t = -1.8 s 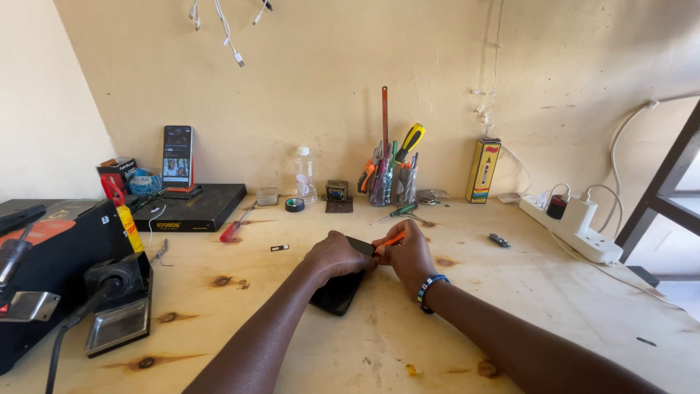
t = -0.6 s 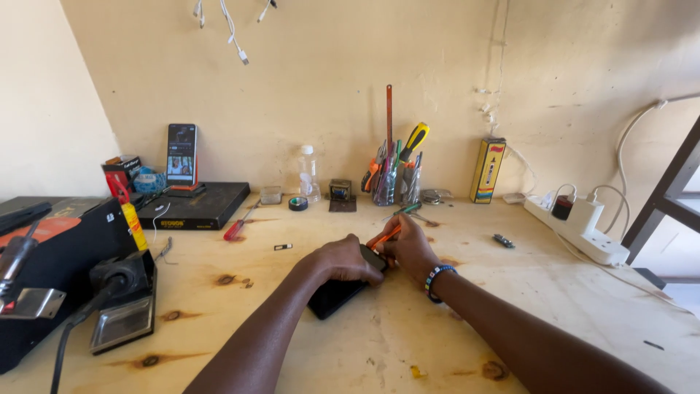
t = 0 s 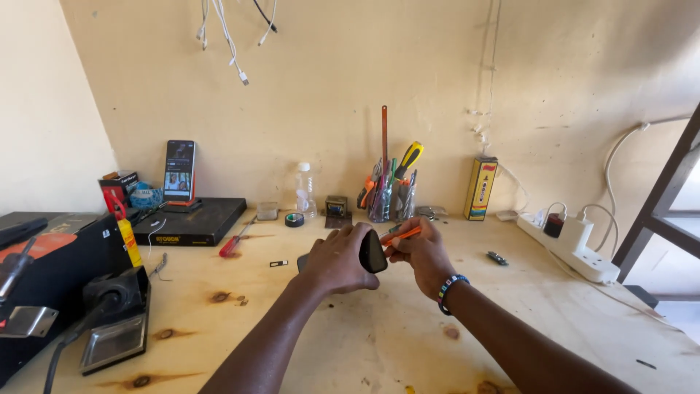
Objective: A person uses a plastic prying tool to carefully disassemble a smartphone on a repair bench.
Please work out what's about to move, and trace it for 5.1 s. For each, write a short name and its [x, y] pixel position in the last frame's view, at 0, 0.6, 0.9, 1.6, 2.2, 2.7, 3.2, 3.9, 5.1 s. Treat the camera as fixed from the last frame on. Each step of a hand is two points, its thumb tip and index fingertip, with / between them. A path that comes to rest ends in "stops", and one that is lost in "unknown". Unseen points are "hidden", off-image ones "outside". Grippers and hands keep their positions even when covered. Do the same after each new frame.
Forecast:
black smartphone: [346, 257] [353, 240] [353, 242] [340, 248] [333, 263] [332, 266] [333, 268] [334, 269] [342, 254]
orange plastic pry tool: [402, 235] [395, 230] [390, 232] [387, 236] [388, 249] [389, 246] [390, 242] [390, 241] [386, 255]
left hand: [379, 283]/[371, 234] [366, 269]/[369, 217] [365, 271]/[368, 219] [362, 272]/[359, 226] [367, 285]/[364, 243] [369, 283]/[362, 250] [369, 285]/[367, 252] [370, 287]/[369, 253] [377, 271]/[370, 222]
right hand: [393, 237]/[399, 228] [383, 238]/[390, 223] [382, 239]/[388, 227] [378, 244]/[384, 232] [382, 255]/[384, 240] [381, 253]/[386, 240] [386, 252]/[390, 237] [386, 251]/[387, 238] [386, 259]/[372, 249]

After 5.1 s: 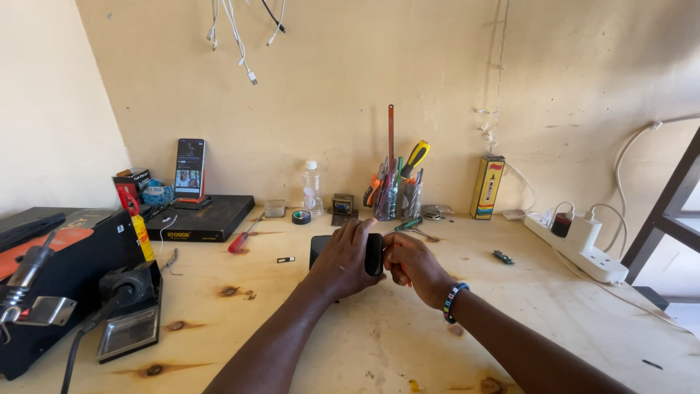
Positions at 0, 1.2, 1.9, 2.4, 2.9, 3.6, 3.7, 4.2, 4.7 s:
black smartphone: [347, 253] [335, 245] [324, 250] [325, 248] stops
orange plastic pry tool: [390, 254] [383, 258] [380, 251] stops
left hand: [381, 270]/[375, 221] [339, 210]/[307, 231] [337, 216]/[303, 246] [336, 220]/[296, 245] [337, 217]/[298, 234] [333, 220]/[295, 237] [333, 221]/[292, 237] [337, 221]/[291, 236] [337, 222]/[299, 232]
right hand: [391, 258]/[376, 248] [361, 267]/[363, 246] [380, 252]/[373, 246] [382, 252]/[388, 235] [370, 253]/[380, 242] [368, 254]/[374, 244] [368, 254]/[374, 244] [374, 251]/[380, 246] [374, 254]/[383, 245]

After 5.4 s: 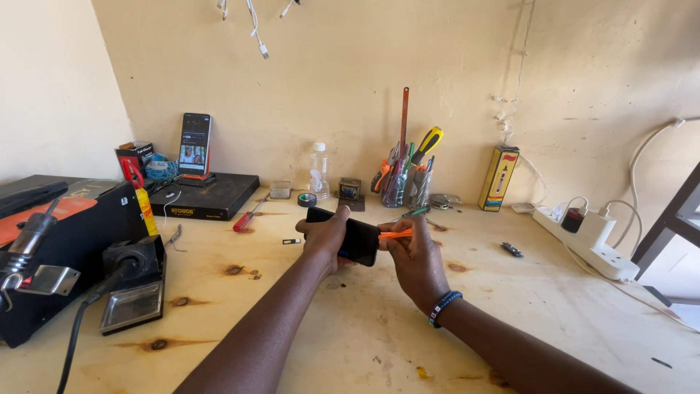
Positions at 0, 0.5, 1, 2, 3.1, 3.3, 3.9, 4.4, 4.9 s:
left hand: [350, 206]/[311, 223] [353, 210]/[310, 228] [358, 207]/[301, 223] [362, 211]/[314, 203] [366, 210]/[327, 204] [349, 204]/[316, 214] [339, 202]/[310, 220] [342, 202]/[313, 223] [351, 204]/[316, 225]
right hand: [385, 239]/[395, 230] [391, 235]/[400, 230] [394, 242]/[402, 236] [390, 249]/[397, 245] [392, 232]/[401, 225] [383, 241]/[386, 232] [380, 238]/[381, 236] [384, 236]/[386, 228] [391, 236]/[391, 222]

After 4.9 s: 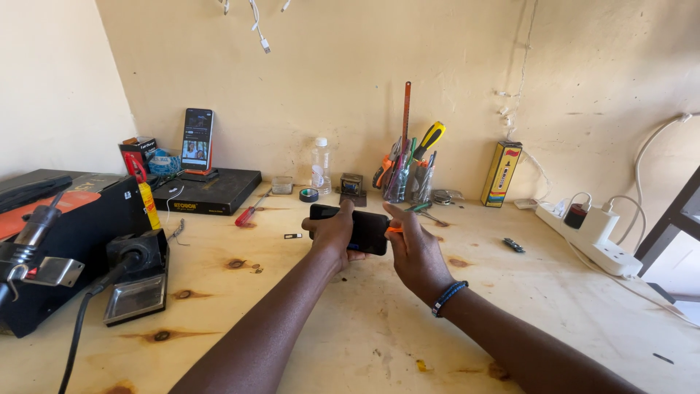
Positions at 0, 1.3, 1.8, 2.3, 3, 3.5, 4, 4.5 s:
left hand: [351, 199]/[317, 220] [344, 197]/[315, 219] [353, 199]/[319, 221] [358, 204]/[312, 222] [359, 205]/[313, 213] [364, 203]/[314, 205] [367, 203]/[314, 201] [372, 207]/[325, 189]
right hand: [391, 231]/[392, 217] [385, 232]/[393, 225] [390, 233]/[393, 213] [395, 229]/[400, 225] [400, 235]/[403, 228] [398, 239]/[400, 233] stops

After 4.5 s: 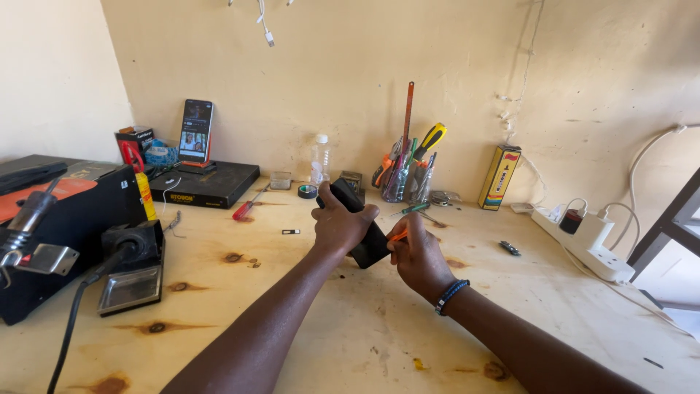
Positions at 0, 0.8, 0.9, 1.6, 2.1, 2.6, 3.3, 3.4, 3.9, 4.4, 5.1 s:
left hand: [371, 207]/[324, 187] [349, 201]/[310, 206] [349, 201]/[310, 209] [350, 198]/[312, 215] [351, 201]/[310, 216] [354, 204]/[307, 216] [355, 204]/[309, 214] [356, 203]/[310, 211] [359, 205]/[315, 208] [369, 201]/[322, 202] [377, 202]/[326, 197]

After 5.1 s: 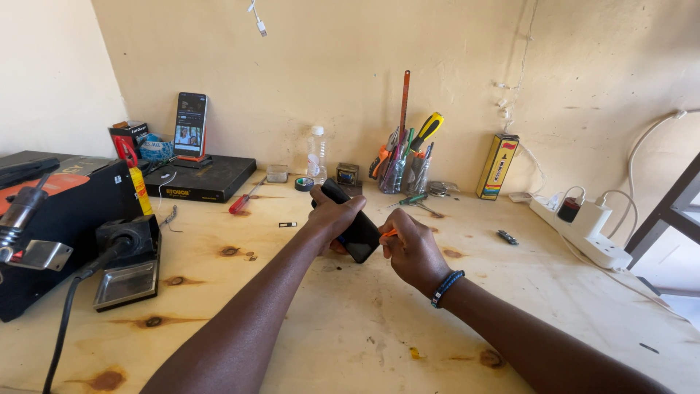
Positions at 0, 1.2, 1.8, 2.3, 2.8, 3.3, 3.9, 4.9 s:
black smartphone: [349, 221] [364, 220] [360, 226] [368, 230] [362, 226] [346, 220] stops
orange plastic pry tool: [389, 233] [394, 218] [397, 218] [406, 212] [402, 214] [386, 230] stops
left hand: [374, 193]/[323, 189] [379, 193]/[351, 176] [367, 224]/[352, 181] [372, 226]/[367, 186] [383, 201]/[359, 183] [364, 190]/[332, 181] [372, 195]/[343, 190] [376, 202]/[352, 202]
right hand: [383, 236]/[385, 234] [386, 225]/[388, 219] [389, 227]/[390, 217] [398, 221]/[403, 212] [393, 219]/[396, 211] [377, 235]/[378, 226] [377, 242]/[378, 232] [377, 241]/[377, 232]

